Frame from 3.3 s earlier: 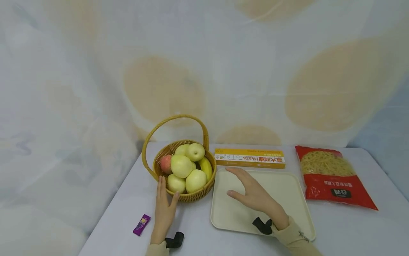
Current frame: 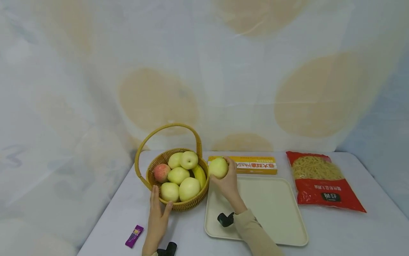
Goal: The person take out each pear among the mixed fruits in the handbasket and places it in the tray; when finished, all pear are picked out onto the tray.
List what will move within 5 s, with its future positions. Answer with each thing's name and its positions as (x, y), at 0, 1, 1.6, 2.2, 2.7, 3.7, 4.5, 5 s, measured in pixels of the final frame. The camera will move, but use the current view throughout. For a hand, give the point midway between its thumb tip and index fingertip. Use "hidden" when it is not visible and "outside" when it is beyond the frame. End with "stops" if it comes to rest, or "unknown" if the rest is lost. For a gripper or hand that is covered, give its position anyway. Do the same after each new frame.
yellow-green pear: (219, 168) (219, 177) stops
yellow-green pear: (190, 189) (190, 189) (190, 189) (190, 189) (190, 189) (188, 189) (187, 183) (197, 175)
right hand: (218, 166) (217, 175) (216, 167) (203, 170) (189, 179) (179, 190) (182, 183) (193, 174)

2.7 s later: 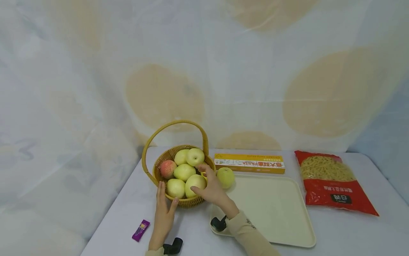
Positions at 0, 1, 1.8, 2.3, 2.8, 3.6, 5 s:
yellow-green pear: (196, 186) (194, 187) (193, 180) (203, 173) (228, 162) (243, 172) (244, 177)
right hand: (195, 177) (185, 187) (188, 180) (199, 171) (226, 158) (242, 166) (243, 169)

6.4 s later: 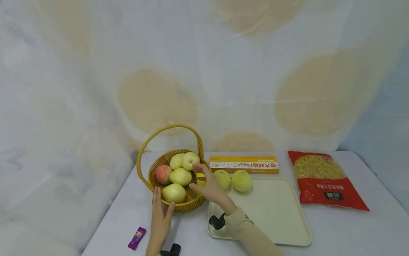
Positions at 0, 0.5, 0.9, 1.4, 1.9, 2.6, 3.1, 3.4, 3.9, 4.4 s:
yellow-green pear: (174, 193) (174, 193) (174, 193) (174, 194) (174, 193) (179, 180) (189, 174) (201, 166) (223, 161) (247, 160)
right hand: (192, 174) (178, 182) (172, 182) (168, 193) (170, 196) (178, 175) (188, 167) (202, 160) (226, 155) (251, 153)

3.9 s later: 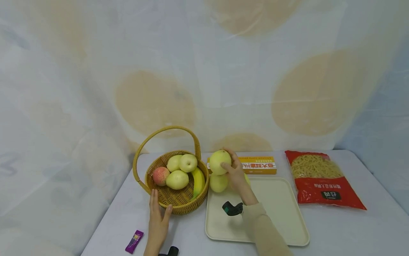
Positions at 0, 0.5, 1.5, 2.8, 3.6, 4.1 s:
yellow-green pear: (220, 162) (244, 161) (260, 173) (260, 181) stops
right hand: (223, 156) (248, 154) (261, 165) (266, 162) (203, 173) (184, 170)

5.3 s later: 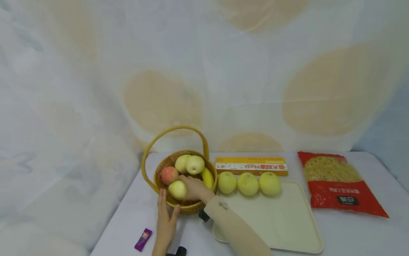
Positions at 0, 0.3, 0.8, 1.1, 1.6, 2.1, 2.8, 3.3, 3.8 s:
yellow-green pear: (178, 189) (176, 191) (181, 171) (196, 165) (225, 162) (263, 166) (290, 170) (296, 179) (294, 180)
right hand: (180, 188) (179, 189) (182, 172) (197, 165) (225, 160) (264, 162) (293, 162) (299, 170) (296, 170)

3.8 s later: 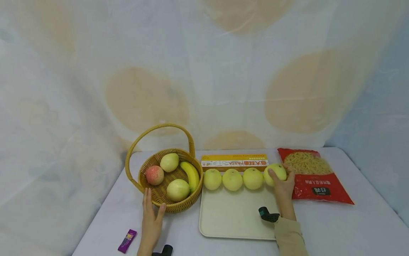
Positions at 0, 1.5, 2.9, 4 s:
right hand: (277, 165) (279, 159) (214, 169) (214, 170)

